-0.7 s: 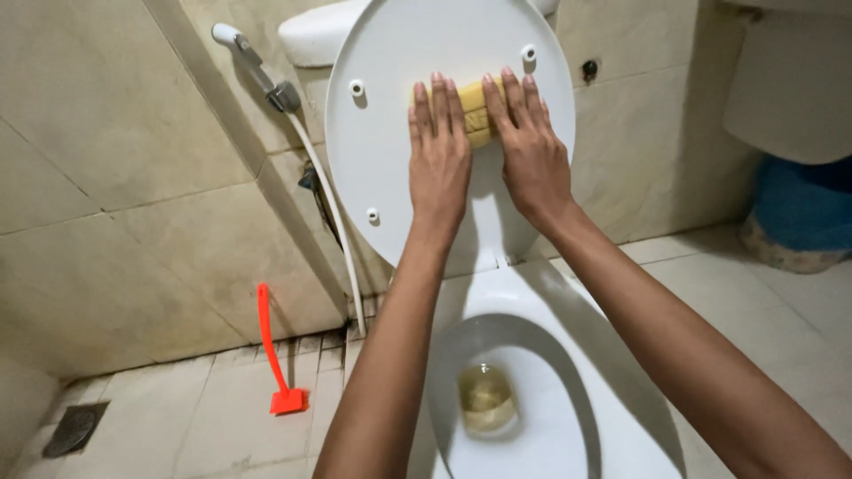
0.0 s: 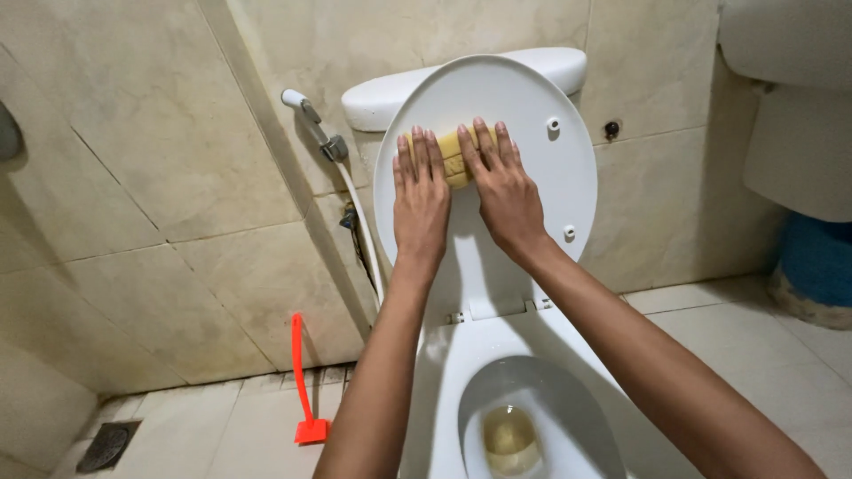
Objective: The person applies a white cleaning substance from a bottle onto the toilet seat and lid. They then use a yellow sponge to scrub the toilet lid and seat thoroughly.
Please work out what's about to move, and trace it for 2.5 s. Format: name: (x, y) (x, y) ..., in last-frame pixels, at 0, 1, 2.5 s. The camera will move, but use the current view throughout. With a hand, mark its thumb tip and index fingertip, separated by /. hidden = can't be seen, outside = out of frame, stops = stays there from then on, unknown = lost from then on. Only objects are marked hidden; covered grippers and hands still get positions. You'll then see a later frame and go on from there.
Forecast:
yellow sponge: (453, 157) (480, 132) (436, 101)
left hand: (428, 196)/(427, 135) (451, 170)/(456, 106) (413, 135)/(407, 77)
right hand: (501, 179)/(464, 128) (527, 151)/(494, 99) (482, 106)/(447, 57)

